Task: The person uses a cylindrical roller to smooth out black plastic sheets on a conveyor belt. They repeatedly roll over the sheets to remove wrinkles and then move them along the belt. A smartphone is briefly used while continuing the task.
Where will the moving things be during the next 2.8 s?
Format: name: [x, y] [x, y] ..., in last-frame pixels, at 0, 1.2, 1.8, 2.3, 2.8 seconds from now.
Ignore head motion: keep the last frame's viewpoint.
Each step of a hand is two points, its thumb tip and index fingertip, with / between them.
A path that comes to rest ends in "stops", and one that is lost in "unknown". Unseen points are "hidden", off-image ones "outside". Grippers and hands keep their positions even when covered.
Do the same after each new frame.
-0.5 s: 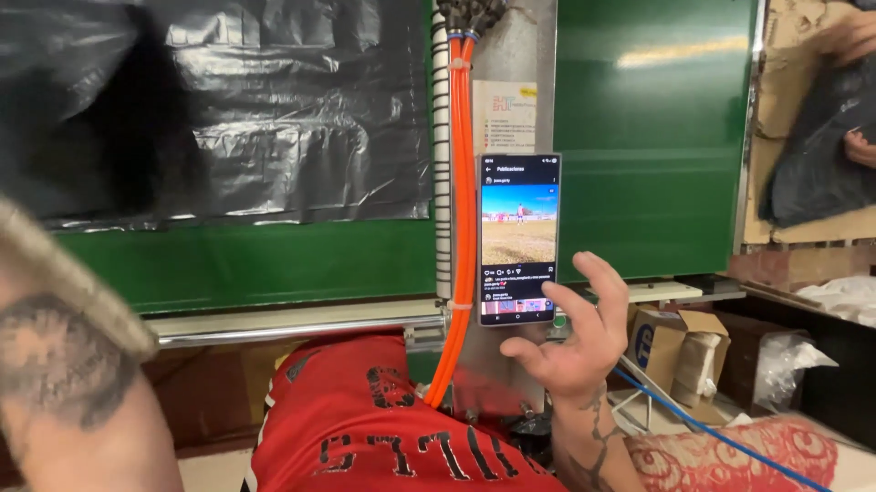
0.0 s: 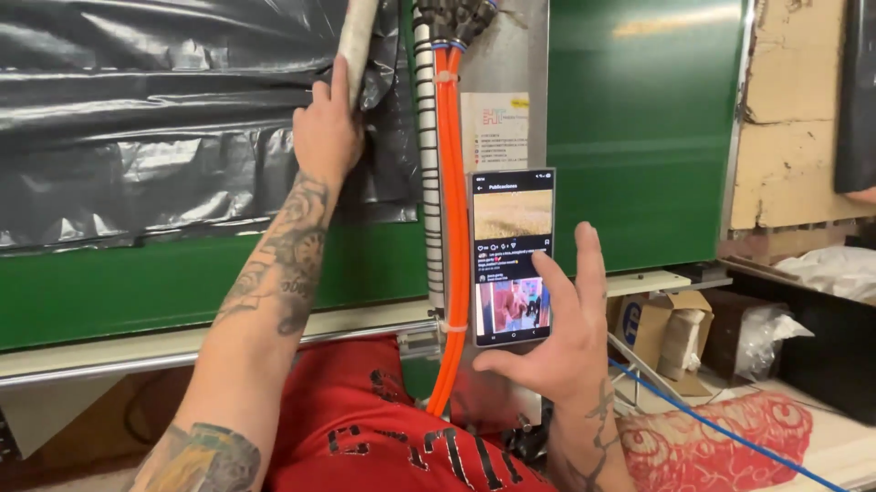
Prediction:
whitish cylindrical roller: [356, 48] [27, 264] [352, 38] [18, 208] outside
left hand: [354, 112]/[332, 55] [40, 108]/[3, 82] [364, 97]/[327, 39] [14, 128]/outside outside/[50, 388]
right hand: [475, 365]/[538, 256] [505, 372]/[536, 333] stops

